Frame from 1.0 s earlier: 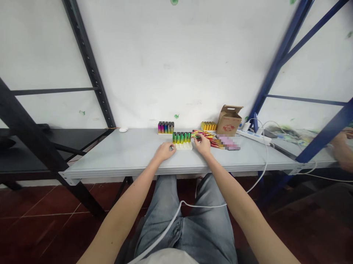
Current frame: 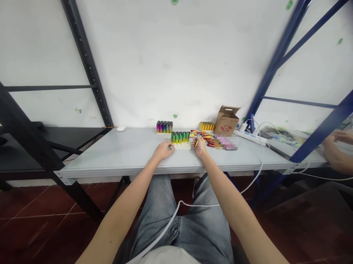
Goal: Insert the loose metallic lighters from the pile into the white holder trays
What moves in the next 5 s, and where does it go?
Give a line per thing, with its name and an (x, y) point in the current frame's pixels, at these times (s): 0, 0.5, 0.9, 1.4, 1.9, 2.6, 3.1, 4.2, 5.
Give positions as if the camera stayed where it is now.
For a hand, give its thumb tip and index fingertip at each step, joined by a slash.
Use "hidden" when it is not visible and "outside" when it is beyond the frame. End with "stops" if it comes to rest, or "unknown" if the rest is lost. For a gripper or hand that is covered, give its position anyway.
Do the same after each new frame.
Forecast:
green-gold metallic lighter: (197, 142) (198, 139) (200, 139) (200, 139) (199, 139) (196, 139) (193, 139) (186, 138) (183, 137)
right hand: (197, 133)/(195, 135) (199, 133)/(197, 139) (204, 131)/(199, 141) (202, 133)/(199, 141) (201, 134)/(199, 141) (198, 132)/(195, 139) (193, 136)/(191, 137) (189, 136)/(187, 133) (192, 137)/(190, 129)

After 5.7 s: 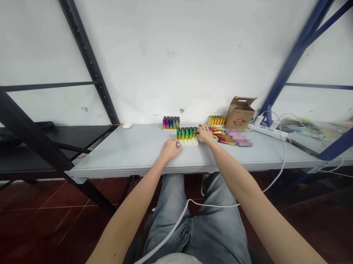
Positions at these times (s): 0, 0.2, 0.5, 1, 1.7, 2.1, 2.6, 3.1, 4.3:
green-gold metallic lighter: hidden hidden hidden (202, 134) (212, 131) (212, 131) (209, 135) stops
right hand: (200, 135)/(198, 128) (198, 136)/(196, 130) (202, 136)/(197, 133) (204, 136)/(200, 134) (210, 127)/(207, 130) (209, 126)/(210, 130) (214, 125)/(209, 134) (211, 130)/(208, 137) (208, 130)/(207, 134)

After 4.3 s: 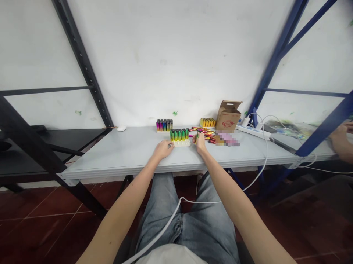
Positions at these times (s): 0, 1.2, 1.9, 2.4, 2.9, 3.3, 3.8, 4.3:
green-gold metallic lighter: (197, 136) (189, 135) stops
right hand: (198, 131)/(198, 135) (191, 135)/(190, 132) (190, 139)/(190, 130) (190, 140)/(189, 131) (189, 141)/(189, 130) (187, 141)/(188, 129) (186, 141)/(188, 129) (184, 143)/(188, 129)

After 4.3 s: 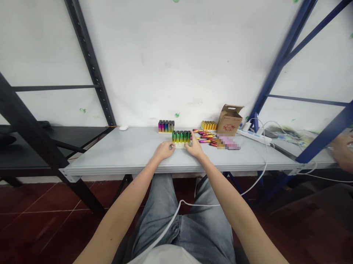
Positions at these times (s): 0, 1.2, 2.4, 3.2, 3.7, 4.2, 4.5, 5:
right hand: (185, 144)/(189, 131) (184, 144)/(191, 131) (194, 143)/(193, 142) (202, 132)/(195, 140) (203, 133)/(198, 140) (203, 133)/(199, 141) (203, 133)/(198, 141) (192, 136)/(191, 135)

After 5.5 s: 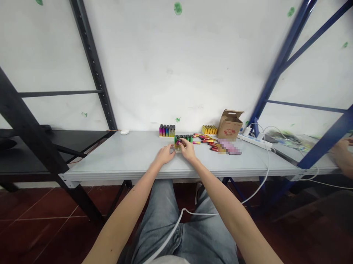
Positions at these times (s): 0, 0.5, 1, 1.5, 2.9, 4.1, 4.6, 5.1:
right hand: (180, 143)/(178, 139) (180, 142)/(177, 138) (189, 140)/(190, 134) (198, 149)/(195, 140) (202, 137)/(199, 144) (200, 140)/(198, 146) stops

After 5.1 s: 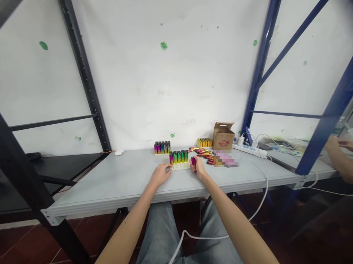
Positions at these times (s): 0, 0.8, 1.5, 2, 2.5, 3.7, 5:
purple-gold metallic lighter: (194, 162) (194, 162) (178, 160) (176, 160) stops
right hand: (194, 156)/(193, 163) (193, 155)/(193, 159) (177, 160)/(176, 157) (178, 160)/(176, 154) (178, 162)/(177, 153) (193, 160)/(189, 157) (205, 152)/(200, 157)

